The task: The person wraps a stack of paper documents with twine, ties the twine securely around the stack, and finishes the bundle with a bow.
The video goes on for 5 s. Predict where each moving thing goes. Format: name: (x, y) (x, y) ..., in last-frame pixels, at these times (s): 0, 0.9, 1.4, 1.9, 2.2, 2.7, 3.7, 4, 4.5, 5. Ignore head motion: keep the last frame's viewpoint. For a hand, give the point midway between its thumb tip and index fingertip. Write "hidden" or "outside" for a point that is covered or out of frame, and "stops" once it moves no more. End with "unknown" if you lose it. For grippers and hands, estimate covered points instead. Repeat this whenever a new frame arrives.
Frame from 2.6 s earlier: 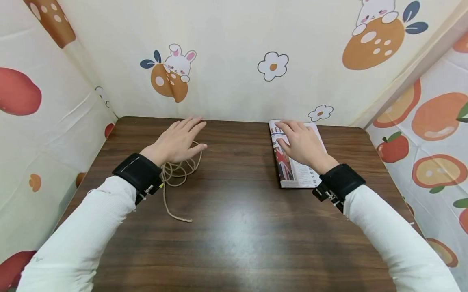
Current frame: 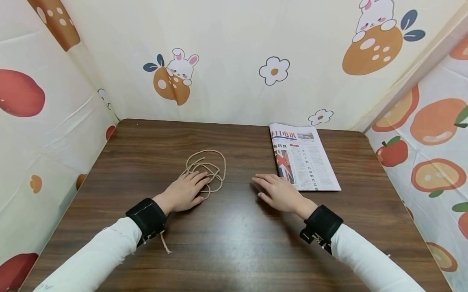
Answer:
beige twine: (206, 173) (221, 181) (229, 185) (216, 182) (216, 179) (219, 181) (207, 178) (205, 183) (205, 184) (205, 187)
right hand: (256, 188) (250, 194) (257, 199) (264, 205) (263, 213) (261, 208) (259, 198) (266, 204) (284, 208) (300, 209)

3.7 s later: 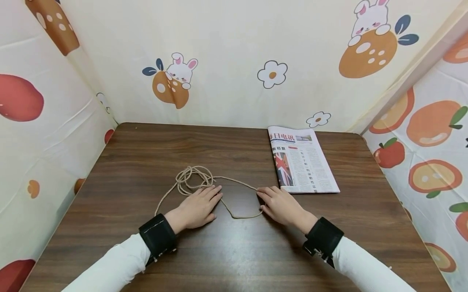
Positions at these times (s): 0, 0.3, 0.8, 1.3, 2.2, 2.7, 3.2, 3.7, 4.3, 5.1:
beige twine: (207, 181) (205, 185) (205, 187) (205, 189) (204, 190) (205, 191) (215, 189) (219, 190) (223, 195) (231, 197)
left hand: (219, 207) (213, 209) (207, 211) (205, 212) (215, 218) (222, 222) (218, 214) (201, 195) (196, 201) (178, 200)
right hand: (258, 201) (265, 206) (283, 210) (300, 211) (257, 199) (240, 198) (253, 202) (259, 204) (265, 206) (303, 190)

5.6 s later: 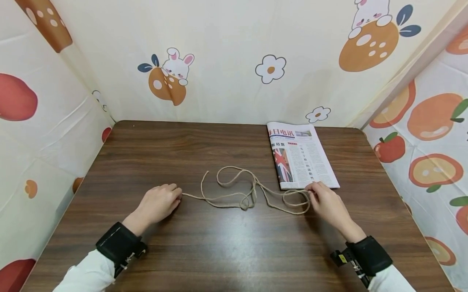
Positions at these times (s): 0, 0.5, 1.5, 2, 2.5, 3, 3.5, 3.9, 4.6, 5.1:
beige twine: (244, 197) (245, 197) (242, 194) (241, 194) (241, 193) (239, 191) (240, 194) (241, 195) (240, 198) (229, 193)
left hand: (176, 201) (207, 198) (207, 195) (187, 195) (166, 194) (144, 190) (158, 192) (194, 198) (225, 198) (202, 196)
right hand: (310, 193) (303, 186) (270, 209) (283, 195) (296, 193) (316, 192) (304, 200) (279, 189) (252, 195) (266, 193)

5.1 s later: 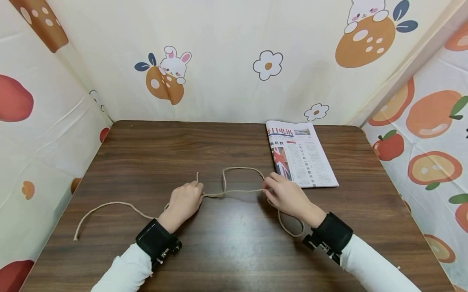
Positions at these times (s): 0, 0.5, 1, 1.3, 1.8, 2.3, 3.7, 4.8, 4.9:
beige twine: (227, 191) (231, 182) (242, 171) (243, 171) (244, 172) (247, 172) (245, 196) (240, 201) (240, 201)
left hand: (200, 195) (181, 196) (166, 197) (171, 196) (211, 184) (226, 172) (175, 183) (170, 191) (170, 193)
right hand: (265, 191) (291, 189) (322, 186) (332, 188) (329, 187) (308, 198) (324, 199) (337, 193) (336, 193)

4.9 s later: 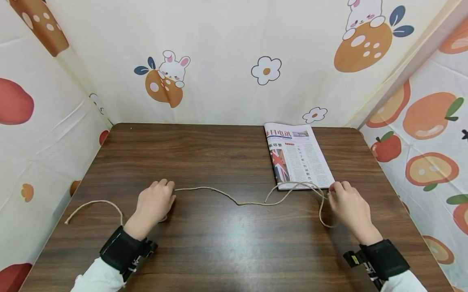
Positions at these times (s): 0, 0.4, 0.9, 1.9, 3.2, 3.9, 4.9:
beige twine: (239, 204) (239, 203) (239, 204) (243, 203) (244, 204) (244, 200) (248, 196)
right hand: (334, 194) (330, 204) (342, 200) (389, 178) (328, 192) (330, 195) (336, 194)

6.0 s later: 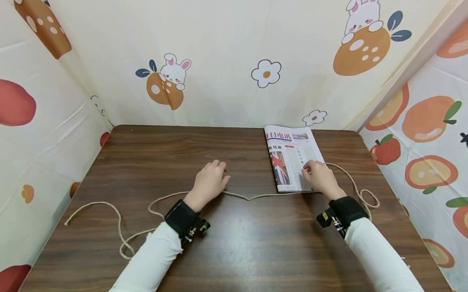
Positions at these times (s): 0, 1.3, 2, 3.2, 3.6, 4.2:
left hand: (227, 176) (267, 166) (277, 170) (276, 168) (279, 166) (279, 161)
right hand: (307, 171) (326, 166) (331, 168) (328, 170) unknown

